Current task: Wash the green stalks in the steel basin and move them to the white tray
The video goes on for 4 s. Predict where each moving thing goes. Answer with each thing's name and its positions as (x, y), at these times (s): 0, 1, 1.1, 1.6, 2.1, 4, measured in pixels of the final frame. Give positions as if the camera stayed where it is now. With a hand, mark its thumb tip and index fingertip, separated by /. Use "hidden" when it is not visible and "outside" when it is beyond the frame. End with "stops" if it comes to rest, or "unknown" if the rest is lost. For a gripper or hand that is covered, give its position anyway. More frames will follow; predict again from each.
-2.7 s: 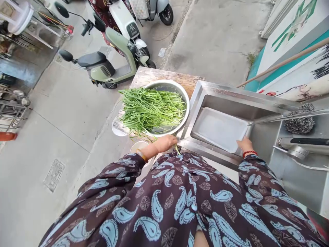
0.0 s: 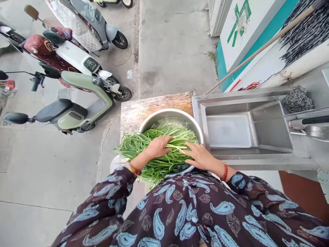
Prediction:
pile of green stalks: (159, 151) (164, 150) (163, 148) (162, 153) (163, 146) (164, 144)
left hand: (171, 145)/(172, 135) (169, 127)/(165, 127) (168, 126)/(164, 125) (166, 136)/(163, 127) (166, 128)/(162, 124) (175, 132)/(167, 120)
right hand: (185, 157)/(180, 149) (170, 125)/(170, 123) (171, 125)/(170, 122) (172, 135)/(169, 125) (172, 125)/(170, 119) (177, 157)/(175, 145)

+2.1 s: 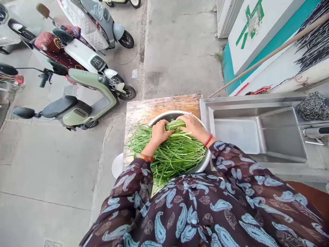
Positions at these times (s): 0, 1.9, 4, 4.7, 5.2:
pile of green stalks: (169, 150) (169, 147) (167, 154) (172, 148) (169, 158)
left hand: (173, 131)/(169, 127) (181, 136)/(173, 123) (177, 126)/(179, 124) unknown
right hand: (180, 128)/(177, 122) (183, 162)/(181, 149) (173, 126)/(178, 120) (185, 125)/(188, 122) (179, 130)/(178, 119)

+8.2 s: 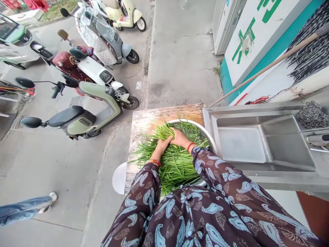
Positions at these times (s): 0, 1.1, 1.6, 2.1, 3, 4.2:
pile of green stalks: (175, 165) (175, 165) (175, 165) (175, 165) (182, 159) (176, 159)
bunch of green stalks: (163, 134) (183, 137) (324, 146) (238, 139) stops
left hand: (173, 136)/(173, 130) (204, 150)/(195, 139) outside (214, 132)/(204, 121) (174, 134)/(173, 135) (175, 137)/(174, 135)
right hand: (171, 141)/(169, 129) (185, 157)/(189, 133) outside (258, 142)/(255, 139) (208, 138)/(201, 134) (186, 134)/(184, 130)

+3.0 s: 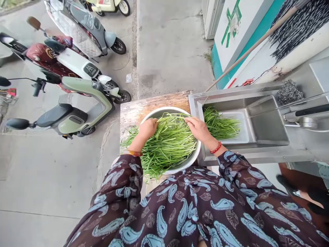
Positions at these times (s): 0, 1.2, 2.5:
left hand: (159, 123)/(159, 124) (160, 126)/(160, 125) (160, 141)/(163, 131)
right hand: (188, 123)/(183, 120) (171, 122)/(170, 119) (176, 127)/(173, 125)

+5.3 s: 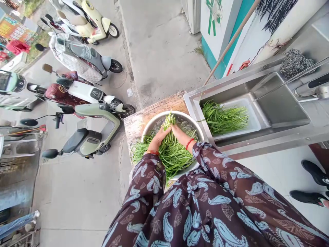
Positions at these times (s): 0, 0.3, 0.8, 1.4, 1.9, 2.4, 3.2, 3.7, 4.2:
pile of green stalks: (171, 154) (171, 154) (171, 158) (168, 152) (173, 153) (163, 153) (164, 150) (166, 152) (165, 157)
bunch of green stalks: (169, 128) (163, 135) (122, 138) (169, 134) hidden hidden hidden hidden (164, 129)
left hand: (171, 127)/(170, 123) (174, 141)/(168, 129) (132, 136)/(127, 126) (178, 137)/(171, 124) (172, 140)/(169, 131) (158, 139)/(160, 129) (157, 139)/(158, 126) (170, 139)/(163, 124) (170, 136)/(166, 127)

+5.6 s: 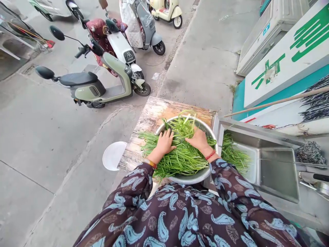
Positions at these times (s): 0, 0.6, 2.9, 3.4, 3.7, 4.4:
bunch of green stalks: (188, 130) hidden (234, 153) stops
left hand: (176, 146)/(174, 132) (176, 147)/(176, 143) (182, 159)/(180, 148) (184, 148)/(185, 140) (183, 149)/(183, 144) (174, 137)/(172, 138)

